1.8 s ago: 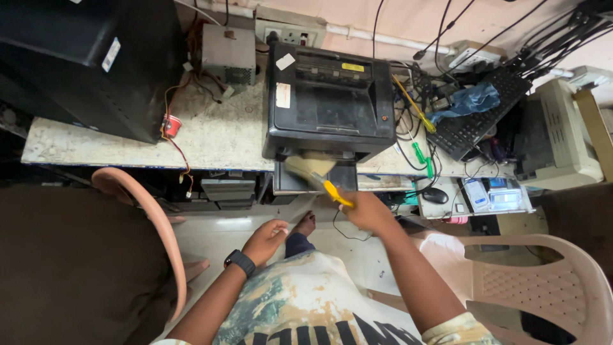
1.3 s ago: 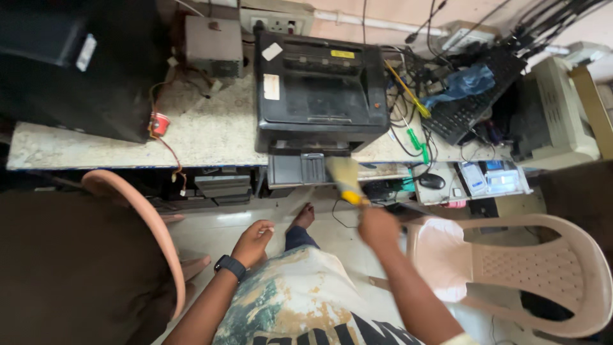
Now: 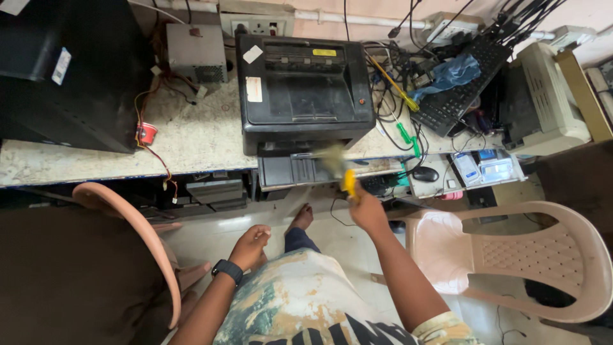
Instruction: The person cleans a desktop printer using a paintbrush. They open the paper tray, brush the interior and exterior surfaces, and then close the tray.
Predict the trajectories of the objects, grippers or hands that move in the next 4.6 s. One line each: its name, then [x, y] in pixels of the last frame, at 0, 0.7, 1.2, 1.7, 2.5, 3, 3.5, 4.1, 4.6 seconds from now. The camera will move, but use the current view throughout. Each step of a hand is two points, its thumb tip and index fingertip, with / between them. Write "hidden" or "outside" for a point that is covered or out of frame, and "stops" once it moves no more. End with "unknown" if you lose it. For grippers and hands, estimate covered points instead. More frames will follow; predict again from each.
yellow-handled paintbrush: [344, 173] [338, 174] [321, 161] [310, 169] [340, 162] [349, 175] [287, 180] [293, 176] [351, 183]
left hand: [266, 237]/[267, 235] [272, 240]/[273, 236] [286, 235]/[288, 233] [284, 248]/[286, 244] [295, 248]/[297, 245] [288, 245]/[292, 242] [274, 240]/[277, 237] [270, 241]/[272, 238] [283, 249]/[285, 246]
right hand: [349, 200]/[353, 184] [355, 204]/[355, 183] [346, 183]/[343, 169] [331, 190]/[325, 170] [342, 185]/[343, 167] [365, 208]/[359, 184] [301, 196]/[292, 183] [307, 200]/[301, 183] [367, 207]/[357, 191]

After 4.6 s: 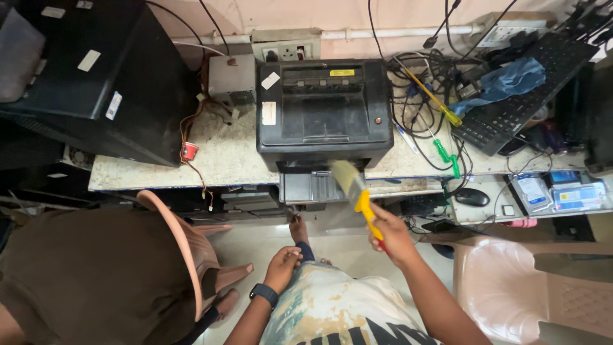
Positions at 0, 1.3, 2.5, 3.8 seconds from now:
yellow-handled paintbrush: [359, 195] [352, 186] [337, 166] [342, 162]
left hand: [296, 254]/[299, 251] [299, 255]/[302, 252] [280, 250]/[283, 247] [280, 244]/[284, 242]
right hand: [373, 221]/[366, 204] [358, 212]/[359, 194] [330, 168]/[343, 163] [333, 168]/[340, 163]

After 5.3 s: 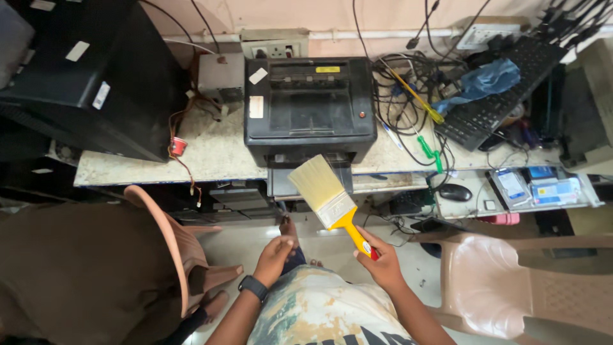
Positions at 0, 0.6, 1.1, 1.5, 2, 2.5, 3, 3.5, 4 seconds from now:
yellow-handled paintbrush: [335, 209] [346, 255] [355, 251] [367, 216] [353, 230] [385, 253] [415, 252] [347, 214] [381, 191]
left hand: [291, 243]/[295, 242] [314, 232]/[335, 201] [297, 244]/[354, 214] [336, 315]/[363, 283] [272, 191]/[316, 184] [277, 170]/[328, 163] [271, 159]/[322, 150] [271, 159]/[319, 149] [252, 148]/[290, 131]
right hand: [355, 254]/[358, 229] [354, 278]/[354, 272] [357, 266]/[361, 254] [369, 249]/[376, 247] [364, 252]/[373, 250] [362, 249]/[370, 247] [372, 239]/[376, 236] [364, 238]/[376, 239] [378, 215]/[380, 215]

